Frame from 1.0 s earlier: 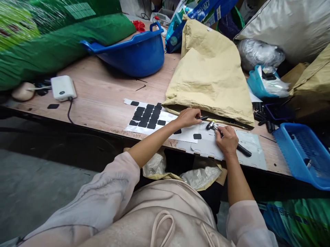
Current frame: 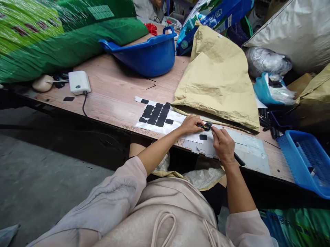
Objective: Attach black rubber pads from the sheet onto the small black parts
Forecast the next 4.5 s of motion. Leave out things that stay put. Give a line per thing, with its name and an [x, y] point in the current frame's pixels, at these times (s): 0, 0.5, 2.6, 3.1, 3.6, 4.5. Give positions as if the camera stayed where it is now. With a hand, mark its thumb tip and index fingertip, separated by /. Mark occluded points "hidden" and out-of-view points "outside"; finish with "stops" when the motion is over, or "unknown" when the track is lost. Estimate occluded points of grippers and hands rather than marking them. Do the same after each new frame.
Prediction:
small hammer with black handle: [223, 143] [232, 142] stops
right hand: [215, 131]/[212, 126] [223, 131]/[221, 126] [223, 134]/[222, 130] stops

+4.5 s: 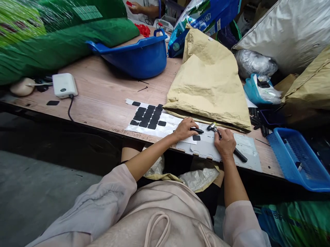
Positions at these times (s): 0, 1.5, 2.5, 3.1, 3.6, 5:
left hand: [197, 133]/[198, 130] [197, 133]/[197, 130] [178, 167]/[179, 162] [195, 113]/[191, 111] [199, 129]/[198, 126] [198, 132]/[199, 131]

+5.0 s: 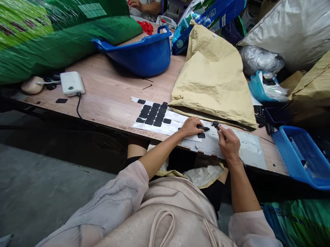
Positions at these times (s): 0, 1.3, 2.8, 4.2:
small black plastic part: [204, 128] [204, 175] hidden hidden
left hand: [202, 130]/[203, 129] [202, 177]/[203, 172] [200, 112]/[200, 109] [203, 131]/[203, 128]

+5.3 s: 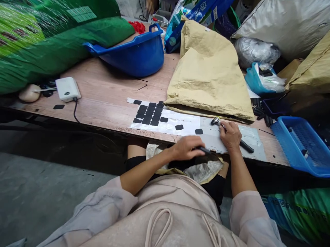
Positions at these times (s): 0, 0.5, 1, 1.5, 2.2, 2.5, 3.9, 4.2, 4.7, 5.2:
small black plastic part: hidden hidden hidden hidden [200, 121] [200, 125] [200, 125] [201, 126] [200, 125] [194, 162]
left hand: [204, 154]/[203, 150] [179, 168]/[182, 165] [188, 101]/[192, 96] [182, 102]/[185, 99] [199, 123]/[200, 121] [200, 128]/[200, 125] [201, 128]/[200, 125] [200, 129]/[200, 125] [201, 127]/[200, 124] [193, 166]/[196, 162]

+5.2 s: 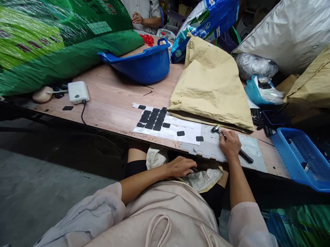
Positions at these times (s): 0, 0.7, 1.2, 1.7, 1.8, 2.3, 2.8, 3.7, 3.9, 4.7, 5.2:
small hammer with black handle: [232, 144] [231, 143] [231, 144] [231, 143] [232, 144] [229, 143] [221, 144] [229, 144] stops
small black plastic part: hidden hidden hidden [201, 125] [202, 131] [202, 131] [201, 132] [201, 132] [202, 132] [195, 168] hidden
left hand: [192, 173]/[195, 169] [192, 120]/[193, 121] [189, 108]/[187, 107] [199, 126]/[199, 124] [200, 133]/[201, 131] [200, 135]/[201, 131] [201, 134]/[202, 132] [200, 134]/[201, 131] [201, 134]/[201, 132] [194, 171]/[194, 170] [193, 168]/[190, 169]
right hand: [221, 134]/[220, 130] [221, 134]/[220, 131] [221, 134]/[220, 131] [221, 134]/[220, 131] [221, 134]/[220, 131] [221, 132]/[219, 127] [213, 135]/[209, 129] [220, 134]/[217, 129] stops

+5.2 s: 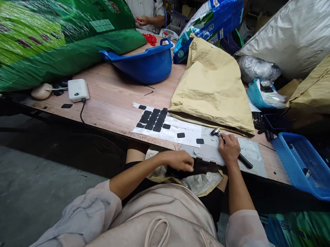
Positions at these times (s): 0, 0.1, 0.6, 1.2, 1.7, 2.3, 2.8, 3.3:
small hammer with black handle: [231, 148] [231, 147] [230, 148] [231, 148] [231, 148] [223, 147] [223, 149] [232, 150]
small black plastic part: hidden hidden hidden [201, 121] [203, 135] stops
left hand: [192, 172]/[190, 172] [196, 142]/[192, 147] [191, 109]/[189, 108] [201, 123]/[199, 121] [203, 138]/[202, 135] stops
right hand: [221, 138]/[220, 134] [221, 137]/[220, 134] [221, 138]/[219, 134] [221, 138]/[219, 134] [221, 137]/[219, 133] [214, 138]/[210, 133] [216, 139]/[212, 134] [222, 138]/[220, 134]

